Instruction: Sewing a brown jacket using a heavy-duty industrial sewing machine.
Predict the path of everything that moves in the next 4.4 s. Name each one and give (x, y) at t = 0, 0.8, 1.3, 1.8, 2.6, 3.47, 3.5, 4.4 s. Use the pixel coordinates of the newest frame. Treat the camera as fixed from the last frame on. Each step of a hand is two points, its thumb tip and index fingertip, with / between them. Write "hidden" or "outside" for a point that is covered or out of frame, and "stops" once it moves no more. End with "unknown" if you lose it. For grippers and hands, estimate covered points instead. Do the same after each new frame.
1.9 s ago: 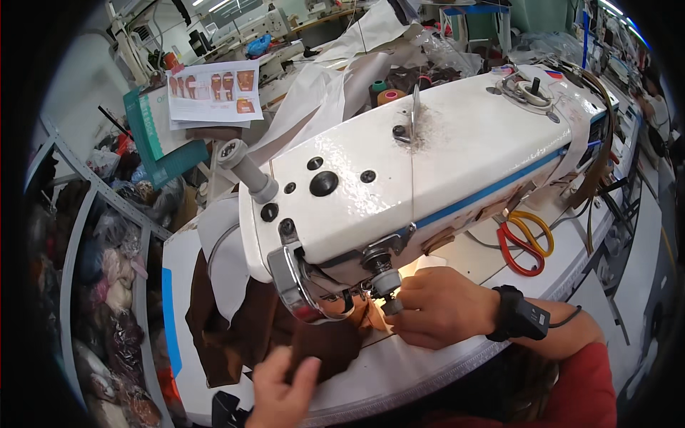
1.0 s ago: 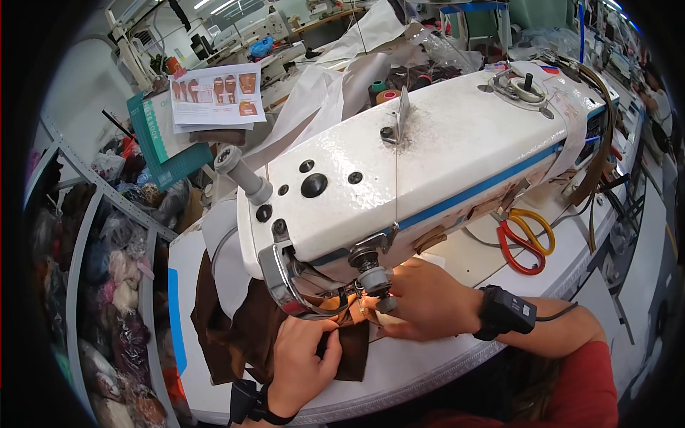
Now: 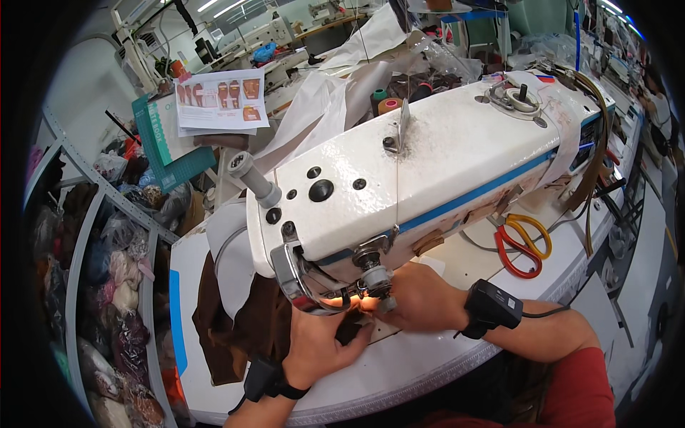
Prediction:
brown jacket with grey lining: (255, 316) (249, 305) (257, 317) (265, 307) (269, 293) stops
left hand: (350, 322)/(356, 303) (317, 333)/(303, 310) (359, 354)/(367, 333) (363, 352)/(370, 331) (369, 347)/(371, 330) stops
right hand: (378, 316)/(385, 311) (394, 337)/(386, 329) (395, 345)/(387, 336) (380, 323)/(387, 319) (387, 320)/(389, 313) (385, 319)/(378, 312) (385, 320)/(380, 313) (531, 259)/(524, 228)

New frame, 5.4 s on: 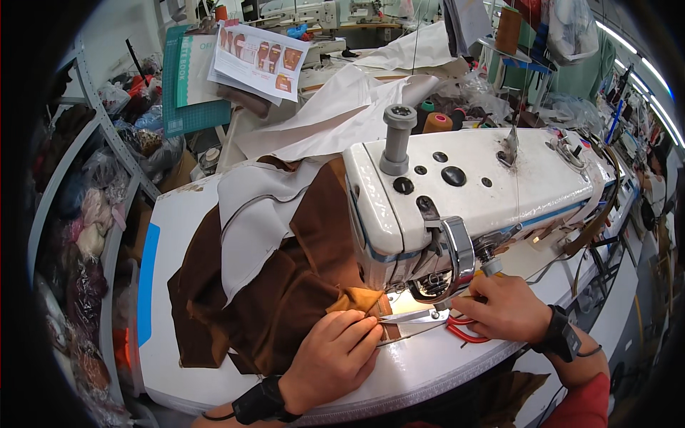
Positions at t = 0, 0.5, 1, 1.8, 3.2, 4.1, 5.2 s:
brown jacket with grey lining: (273, 270) (273, 270) (274, 272) (274, 270) (273, 270) (276, 270) (280, 284)
red and yellow handled scissors: (455, 314) (459, 309) (523, 268) (529, 266) stops
left hand: (375, 349)/(380, 330) (375, 351)/(381, 329) (374, 351)/(380, 327) (375, 353)/(386, 329) (375, 353)/(387, 330) (374, 353)/(385, 330) (280, 312)/(282, 302)
right hand: (473, 317)/(445, 299) (481, 316)/(456, 298) (524, 273)/(527, 248) (418, 311)/(414, 297) (427, 318)/(406, 301) (478, 289)/(463, 271) (347, 364)/(341, 320)

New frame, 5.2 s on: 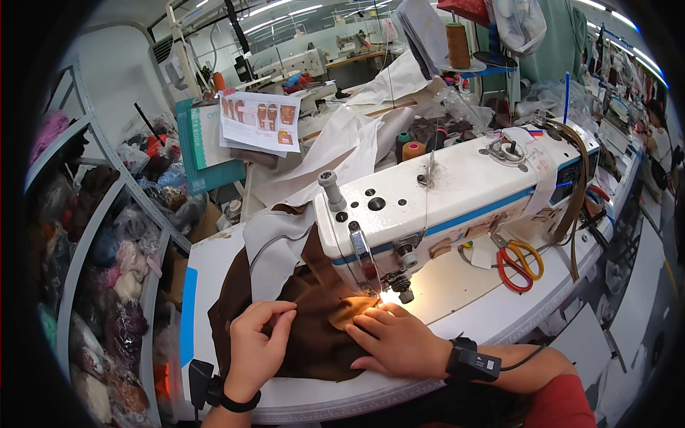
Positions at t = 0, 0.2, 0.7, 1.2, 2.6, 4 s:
brown jacket with grey lining: (294, 300) (294, 303) (301, 309) (301, 311) (312, 328) (296, 318)
left hand: (294, 319)/(295, 311) (353, 361)/(360, 344) (372, 360)/(361, 314) (362, 345)/(367, 325) (347, 388)/(338, 377) (336, 335)/(349, 323)
right hand: (355, 363)/(348, 326) (349, 364)/(334, 331) (401, 380)/(397, 350) (426, 364)/(415, 362) (408, 368)/(423, 361) (403, 334)/(400, 327)

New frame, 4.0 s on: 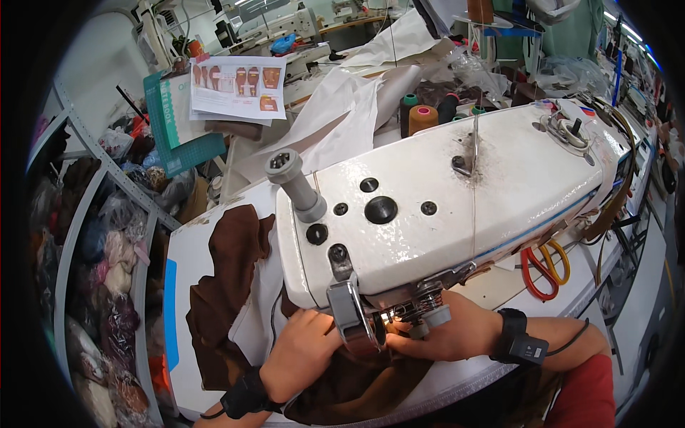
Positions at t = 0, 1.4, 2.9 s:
left hand: (329, 341)/(343, 328) (355, 353)/(361, 329) (362, 343)/(371, 330)
right hand: (407, 347)/(404, 339) (431, 320)/(423, 308) (410, 324)/(408, 317)

